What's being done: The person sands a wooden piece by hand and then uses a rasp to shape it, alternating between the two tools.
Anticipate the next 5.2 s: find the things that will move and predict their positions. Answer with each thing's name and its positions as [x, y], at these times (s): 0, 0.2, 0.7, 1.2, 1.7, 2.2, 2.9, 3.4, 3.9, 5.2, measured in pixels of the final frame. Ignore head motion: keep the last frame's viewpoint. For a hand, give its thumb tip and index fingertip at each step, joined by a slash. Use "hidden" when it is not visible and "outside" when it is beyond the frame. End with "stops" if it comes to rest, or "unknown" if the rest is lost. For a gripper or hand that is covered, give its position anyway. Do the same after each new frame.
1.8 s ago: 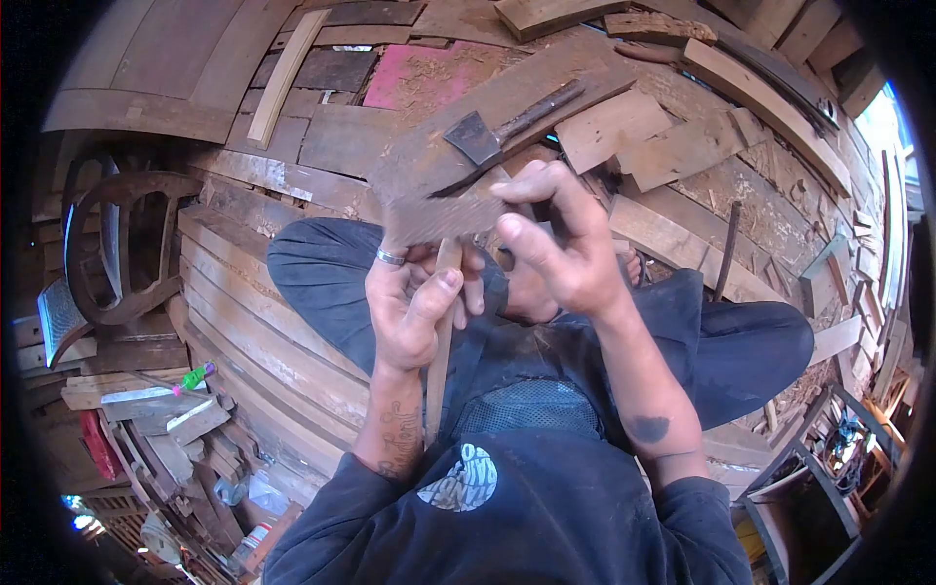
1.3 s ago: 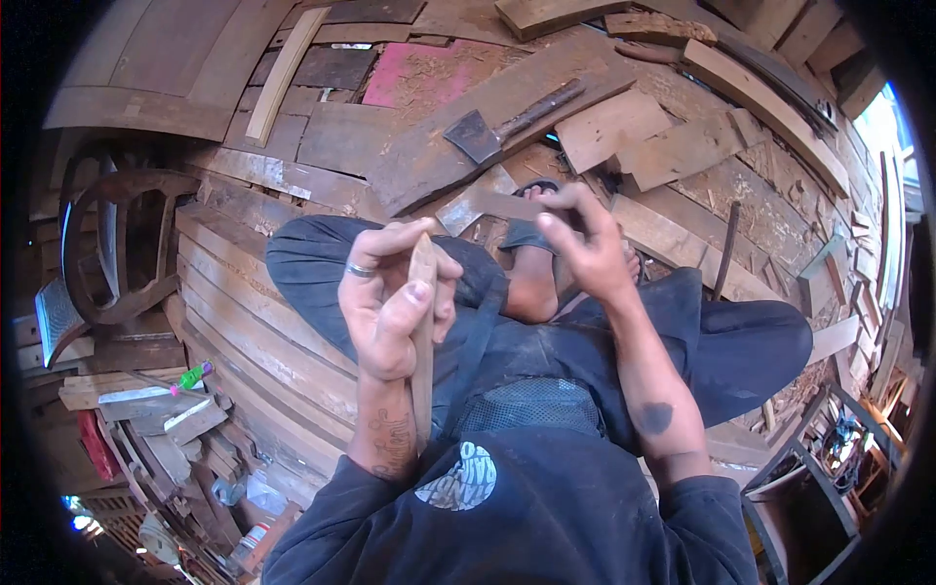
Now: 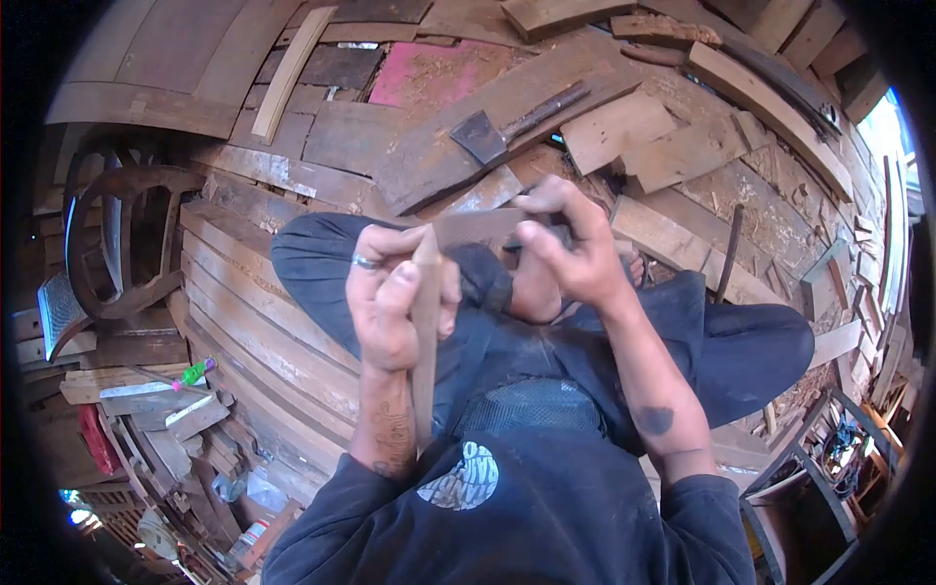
pointed wooden stick: [426, 333] [418, 332] [420, 344] [443, 341] [431, 342] [441, 348] [457, 349] [454, 346] [452, 354] [441, 336]
flat rasp with black and red handle: [500, 224] [572, 168] [569, 175] [462, 257] [523, 211] [563, 177] [467, 278] [534, 214] [449, 268] [511, 212]
left hand: [401, 263]/[422, 240] [398, 264]/[414, 188] [397, 271]/[424, 203] [429, 255]/[451, 227] [394, 271]/[427, 236] [414, 273]/[441, 212] [459, 288]/[458, 257] [455, 285]/[451, 238] [469, 279]/[454, 260] [439, 267]/[436, 213]
right hand: [520, 231]/[524, 212] [583, 191]/[581, 181] [583, 196]/[580, 186] [497, 258]/[497, 223] [539, 219]/[540, 208] [575, 199]/[572, 186] [496, 272]/[492, 241] [553, 223]/[553, 203] [488, 267]/[486, 231] [540, 225]/[543, 203]

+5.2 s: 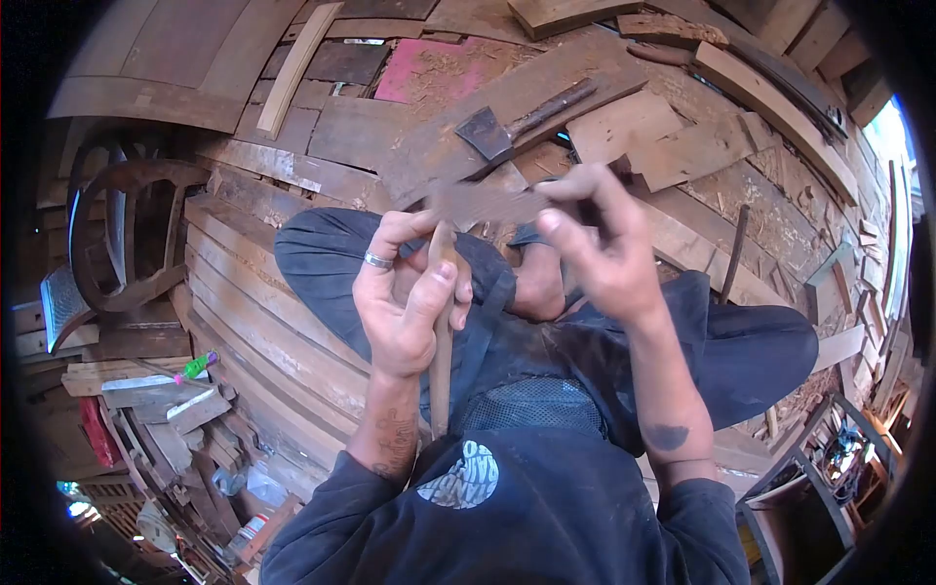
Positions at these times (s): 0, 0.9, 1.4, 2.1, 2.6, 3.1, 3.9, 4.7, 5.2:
pointed wooden stick: [442, 331] [438, 333] [412, 341] [406, 344] [423, 345] [427, 335] [431, 370] [432, 358] [442, 352]
flat rasp with black and red handle: [515, 206] [442, 259] [564, 183] [573, 170] [445, 249] [498, 193] [410, 252] [519, 246] [458, 266]
left hand: [441, 260]/[439, 206] [410, 256]/[426, 235] [381, 275]/[401, 241] [381, 270]/[386, 201] [425, 279]/[416, 232] [424, 260]/[438, 229] [432, 268]/[448, 243] [402, 282]/[431, 269] [418, 273]/[435, 277]
right hand: [543, 220]/[547, 198] [483, 261]/[481, 226] [574, 190]/[574, 184] [589, 188]/[587, 175] [471, 256]/[484, 221] [520, 206]/[525, 185] [448, 261]/[459, 233] [541, 257]/[548, 233] [487, 275]/[495, 241]

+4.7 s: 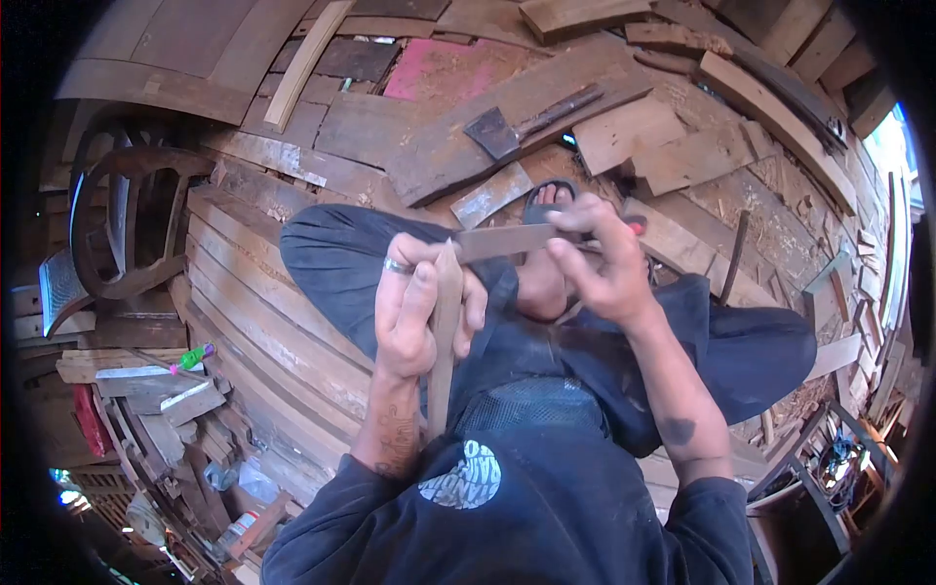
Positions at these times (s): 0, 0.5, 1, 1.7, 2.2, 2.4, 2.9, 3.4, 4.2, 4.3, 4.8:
pointed wooden stick: [443, 342] [454, 335] [466, 338] [465, 345] [468, 321] [462, 326] [440, 322] [454, 327] [438, 327] [437, 328] [452, 336]
flat rasp with black and red handle: [529, 237] [473, 250] [459, 235] [467, 219] [494, 209] [501, 216] [586, 190] [480, 236] [581, 182] [578, 186] [461, 244]
left hand: [417, 264]/[445, 253] [433, 256]/[449, 261] [478, 271]/[462, 232] [483, 253]/[461, 211] [465, 239]/[479, 216] [460, 243]/[467, 219] [449, 245]/[452, 187] [460, 245]/[456, 204] [427, 253]/[453, 192] [426, 252]/[451, 194] [463, 273]/[459, 216]
right hand: [550, 248]/[558, 225] [501, 260]/[510, 227] [497, 251]/[507, 220] [507, 233]/[520, 200] [527, 227]/[542, 197] [533, 229]/[542, 203] [603, 209]/[607, 200] [512, 245]/[523, 212] [595, 200]/[594, 196] [593, 203]/[593, 199] [491, 252]/[499, 213]

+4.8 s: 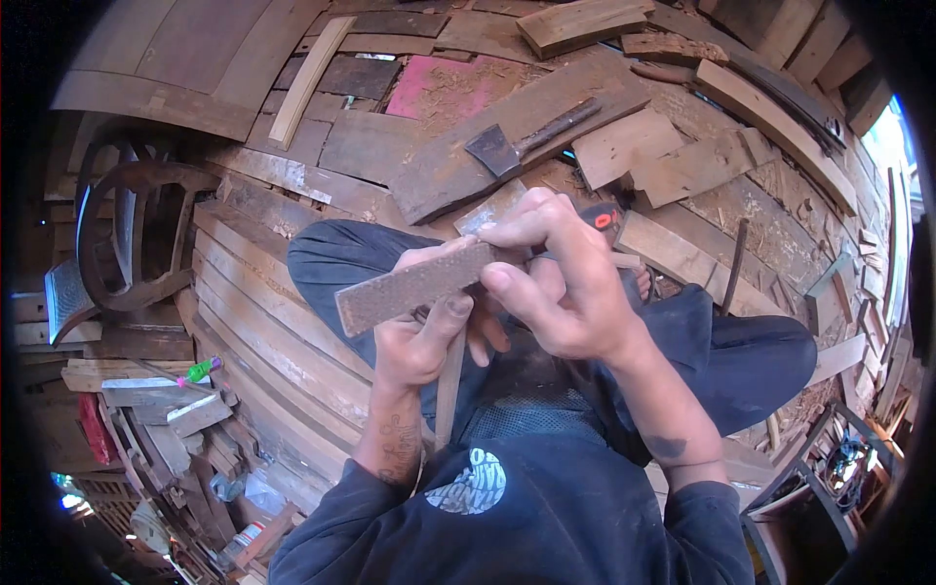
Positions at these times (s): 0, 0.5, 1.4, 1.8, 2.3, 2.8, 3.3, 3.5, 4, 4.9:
pointed wooden stick: [453, 354] [430, 336] [457, 344] [441, 335] [454, 344] [444, 362] [445, 359] [444, 367] [432, 356] [449, 355]
flat rasp with black and red handle: [461, 268] [567, 198] [467, 250] [562, 218] [543, 212] [510, 220] [487, 240] [452, 249] [589, 185] [449, 259]
left hand: [463, 294]/[459, 239] [409, 262]/[417, 209] [446, 265]/[464, 244] [422, 261]/[440, 232] [449, 266]/[470, 225] [443, 268]/[449, 243] [448, 268]/[471, 242] [447, 271]/[472, 247] [420, 277]/[439, 212] [448, 277]/[440, 255]
right hand: [489, 275]/[496, 238] [576, 214]/[575, 206] [493, 255]/[508, 223] [579, 226]/[585, 224] [561, 229]/[571, 216] [531, 234]/[544, 220] [516, 248]/[532, 222] [480, 260]/[500, 230] [607, 200]/[611, 200] [480, 267]/[501, 240]

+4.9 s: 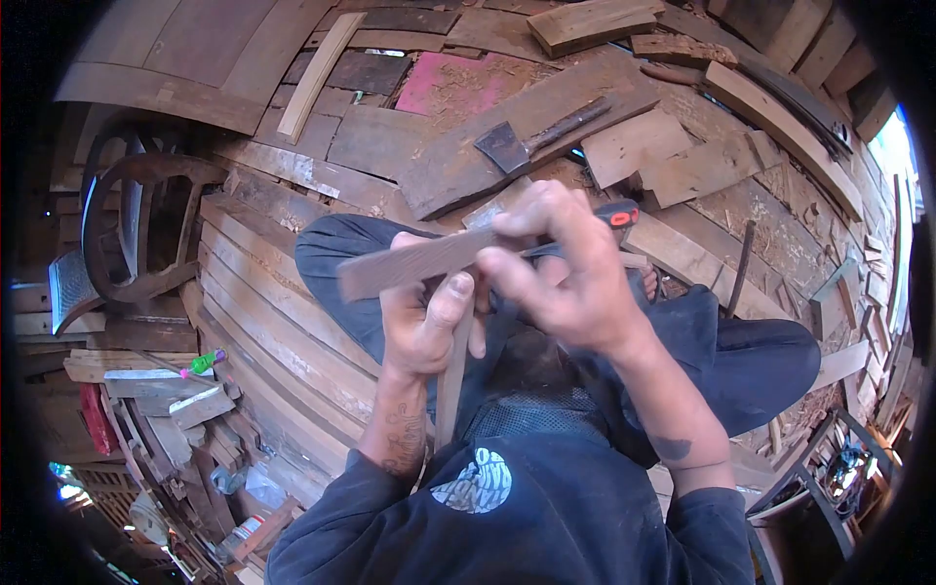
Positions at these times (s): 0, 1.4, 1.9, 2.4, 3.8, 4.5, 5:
flat rasp with black and red handle: [461, 252] [457, 251] [641, 181] [629, 185] [601, 215] [572, 229] [620, 189]
left hand: [459, 269]/[451, 248] [476, 273]/[465, 250] [456, 266]/[456, 203] [484, 280]/[469, 218] [492, 254]/[505, 237] [488, 260]/[501, 233] [491, 257]/[490, 210]
right hand: [491, 260]/[513, 233] [493, 262]/[510, 228] [653, 200]/[656, 203] [641, 208]/[643, 210] [561, 245]/[555, 163] [548, 260]/[507, 195] [588, 203]/[555, 163]

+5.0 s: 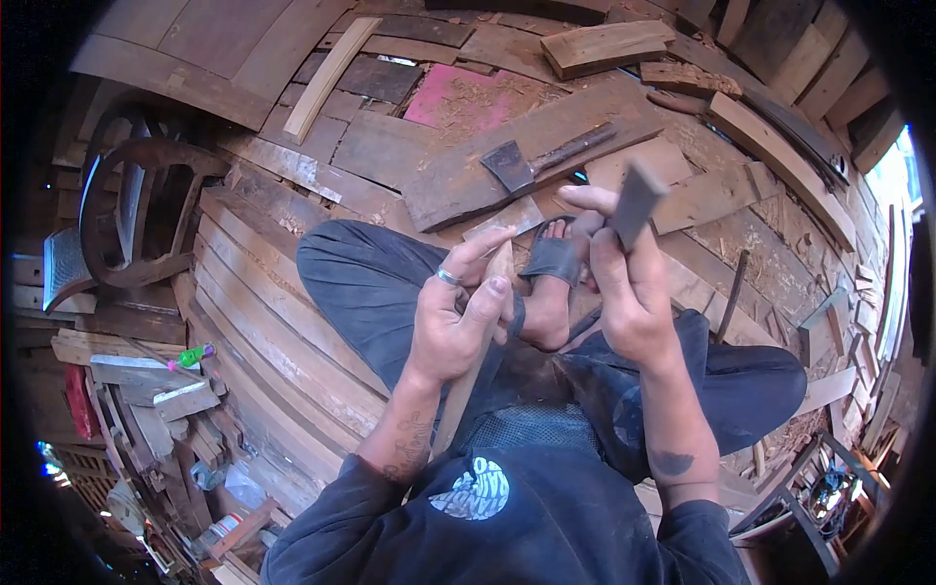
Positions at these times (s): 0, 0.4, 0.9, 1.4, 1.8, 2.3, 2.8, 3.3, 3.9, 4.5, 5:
pointed wooden stick: [477, 354] [475, 361] [470, 353] [470, 354] [456, 353] [463, 351] [473, 354] [469, 351] [482, 348] [503, 353] [487, 352]
flat rasp with black and red handle: [630, 219] [489, 244] [589, 209] [618, 256] [636, 226] [617, 229] [483, 266] [532, 260] [603, 232] [581, 245] [593, 253]
left hand: [502, 275]/[502, 230] [507, 282]/[503, 256] [501, 279]/[484, 228] [501, 291]/[491, 255] [476, 289]/[460, 216] [466, 297]/[467, 230] [476, 297]/[483, 260] [448, 278]/[472, 247] [478, 275]/[505, 262] [495, 276]/[528, 280] [470, 274]/[503, 276]
right hand: [600, 231]/[570, 190] [514, 248]/[504, 196] [601, 221]/[597, 183] [602, 248]/[611, 219] [645, 233]/[641, 219] [628, 234]/[624, 203] [503, 266]/[496, 199] [551, 263]/[552, 196] [594, 244]/[595, 194] [586, 253]/[589, 202] [585, 265]/[600, 213]

